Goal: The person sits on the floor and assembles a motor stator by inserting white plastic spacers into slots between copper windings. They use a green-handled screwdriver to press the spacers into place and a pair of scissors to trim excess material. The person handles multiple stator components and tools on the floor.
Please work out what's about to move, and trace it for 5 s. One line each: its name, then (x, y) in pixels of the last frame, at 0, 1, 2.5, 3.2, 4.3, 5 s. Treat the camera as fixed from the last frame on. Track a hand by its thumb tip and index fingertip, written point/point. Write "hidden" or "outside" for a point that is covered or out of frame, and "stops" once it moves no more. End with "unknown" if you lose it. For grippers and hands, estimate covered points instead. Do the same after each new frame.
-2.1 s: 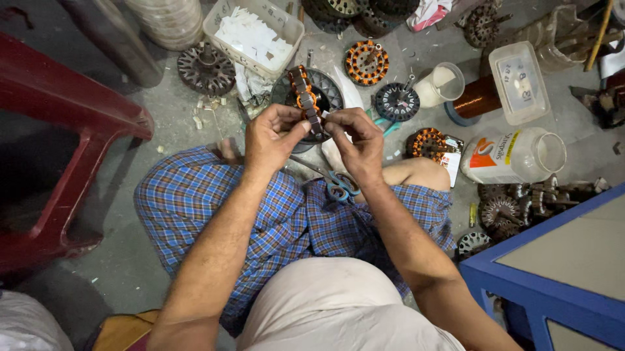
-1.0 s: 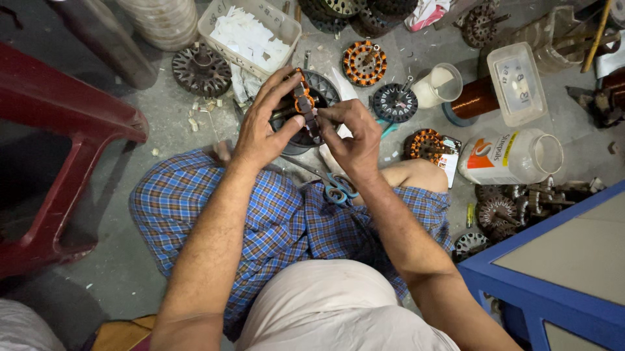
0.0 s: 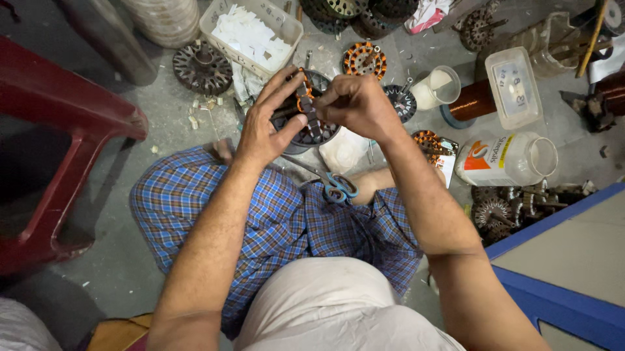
green-handled screwdriver: (371, 148) (371, 148) (371, 148) (371, 148) (375, 125) (481, 136)
left hand: (303, 122)/(301, 74) (299, 120)/(295, 106) (296, 121)/(279, 80) (319, 148)/(292, 75) (301, 135)/(301, 82) (301, 131)/(302, 81)
right hand: (322, 114)/(318, 108) (320, 110)/(318, 105) (352, 113)/(355, 110) (340, 152)/(339, 151) (361, 133)/(367, 125) (349, 128)/(361, 110)

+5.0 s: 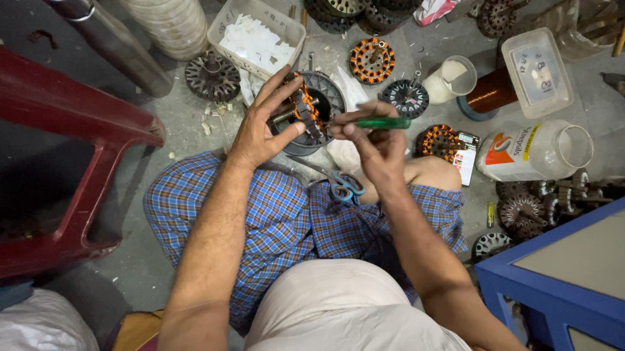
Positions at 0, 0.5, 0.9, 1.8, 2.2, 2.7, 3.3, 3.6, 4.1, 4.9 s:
green-handled screwdriver: (371, 123) (350, 137) (351, 112) (351, 137) (345, 119) (336, 123) (339, 103) (336, 116) (342, 92) (321, 91)
left hand: (301, 129)/(300, 80) (301, 131)/(301, 82) (300, 131)/(300, 82) (302, 131)/(298, 78) (309, 135)/(294, 114) (308, 136)/(291, 123) (309, 137)/(291, 123) (309, 137)/(296, 121) (284, 112)/(279, 108) (285, 114)/(287, 110)
right hand: (350, 125)/(361, 105) (326, 128)/(344, 119) (327, 119)/(344, 103) (324, 128)/(336, 125) (324, 113)/(339, 102) (316, 115)/(328, 106) (318, 111)/(332, 92) (316, 113)/(328, 101) (319, 107)/(321, 99) (305, 106)/(305, 105)

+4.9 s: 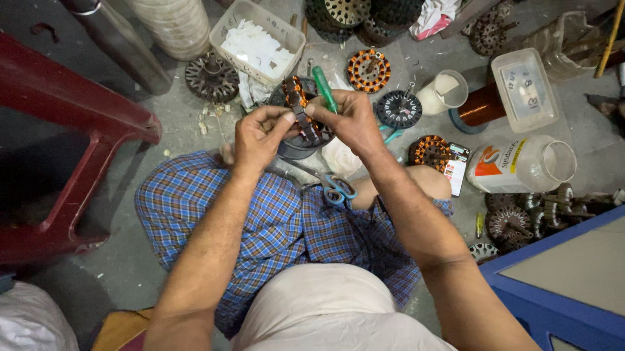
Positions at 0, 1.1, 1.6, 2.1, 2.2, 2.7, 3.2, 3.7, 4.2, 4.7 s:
green-handled screwdriver: (326, 95) (381, 129) (380, 136) stops
left hand: (288, 116)/(290, 112) (300, 122)/(276, 83) (300, 126)/(290, 82) (283, 111)/(275, 81) (281, 111)/(274, 81) (278, 109)/(271, 84) (274, 114)/(271, 91) (274, 111)/(269, 86) (279, 112)/(272, 85) (329, 169)/(324, 157)
right hand: (309, 109)/(309, 108) (373, 139)/(387, 123) (345, 159)/(347, 160) (347, 155)/(345, 155) (350, 155)/(345, 155) (353, 151)/(354, 154) (350, 143)/(355, 150) (353, 148)/(351, 148) (363, 152)/(355, 146) (335, 166)/(335, 148)

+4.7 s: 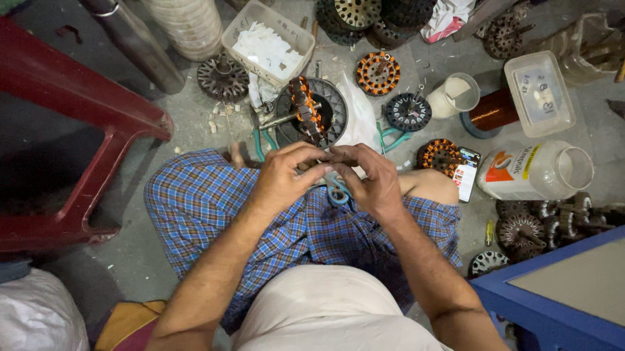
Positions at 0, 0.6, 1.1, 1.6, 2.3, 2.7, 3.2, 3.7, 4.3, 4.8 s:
small white plastic spacer: (327, 159) (328, 157) (323, 128) (320, 124) (321, 122) (318, 120) (314, 116) (317, 116) (306, 118) hidden
left hand: (330, 169)/(326, 157) (326, 163)/(322, 157) (306, 131)/(299, 90) (306, 130)/(304, 90) (308, 132)/(306, 92) (308, 133)/(306, 93) (307, 128)/(301, 117) (304, 127)/(301, 117) (299, 122)/(297, 112) (320, 150)/(296, 74)
right hand: (336, 166)/(336, 149) (335, 164)/(336, 160) (328, 134)/(329, 124) (327, 131)/(328, 123) (325, 129)/(326, 122) (325, 128)/(323, 121) (322, 128)/(321, 123) (322, 120)/(327, 116) (315, 119)/(325, 116) (366, 160)/(363, 157)

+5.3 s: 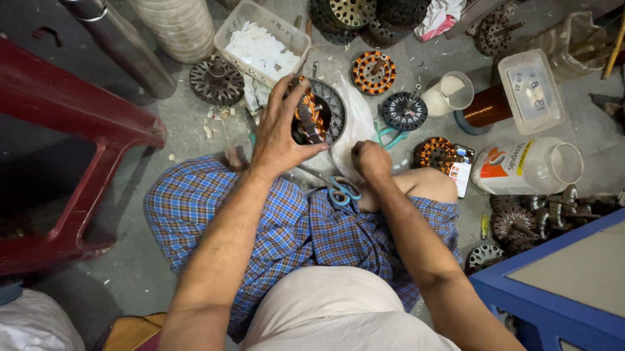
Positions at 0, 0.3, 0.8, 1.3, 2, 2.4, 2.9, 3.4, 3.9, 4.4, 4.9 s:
small white plastic spacer: hidden hidden (356, 147) (328, 160) (323, 120) (321, 117) stops
left hand: (326, 152)/(303, 81) (326, 152)/(298, 78) (314, 143)/(311, 131) (324, 162)/(324, 156) (300, 117)/(294, 78) (304, 126)/(306, 80) (304, 126)/(306, 80) (305, 126)/(307, 83) (306, 125)/(309, 85) (306, 123)/(304, 87) (306, 125)/(299, 103)
right hand: (354, 153)/(356, 152) (353, 153)/(353, 148) (357, 149)/(355, 142) (333, 163)/(334, 157) (329, 126)/(329, 117) (325, 125)/(329, 118) (324, 125)/(329, 119) (325, 127)/(327, 120) (328, 126)/(326, 118) (323, 118)/(323, 115) (328, 118)/(327, 111)

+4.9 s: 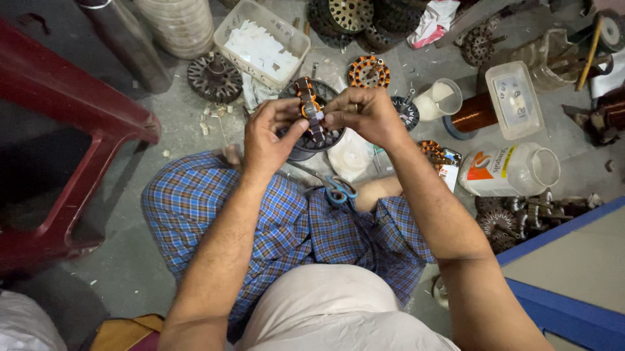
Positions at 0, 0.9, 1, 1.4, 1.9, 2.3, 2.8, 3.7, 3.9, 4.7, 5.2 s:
green-handled screwdriver: (376, 153) (376, 153) (376, 153) (376, 153) (376, 153) (373, 139) (398, 119) (325, 152) (284, 153) (365, 131) (382, 115)
left hand: (305, 124)/(299, 102) (304, 123)/(302, 114) (304, 122)/(301, 111) (299, 116)/(298, 110) (289, 103)/(284, 95) (317, 146)/(304, 67) (318, 148)/(296, 75) (308, 134)/(298, 78) (297, 134)/(299, 77) (301, 126)/(299, 79) (299, 128)/(299, 83)
right hand: (327, 118)/(326, 111) (321, 121)/(327, 112) (318, 118)/(324, 110) (318, 118)/(319, 109) (337, 108)/(339, 98) (370, 148)/(378, 141) (381, 120)/(384, 121) (313, 138)/(312, 127) (303, 147)/(288, 126) (326, 125)/(340, 114) (327, 117)/(345, 100)

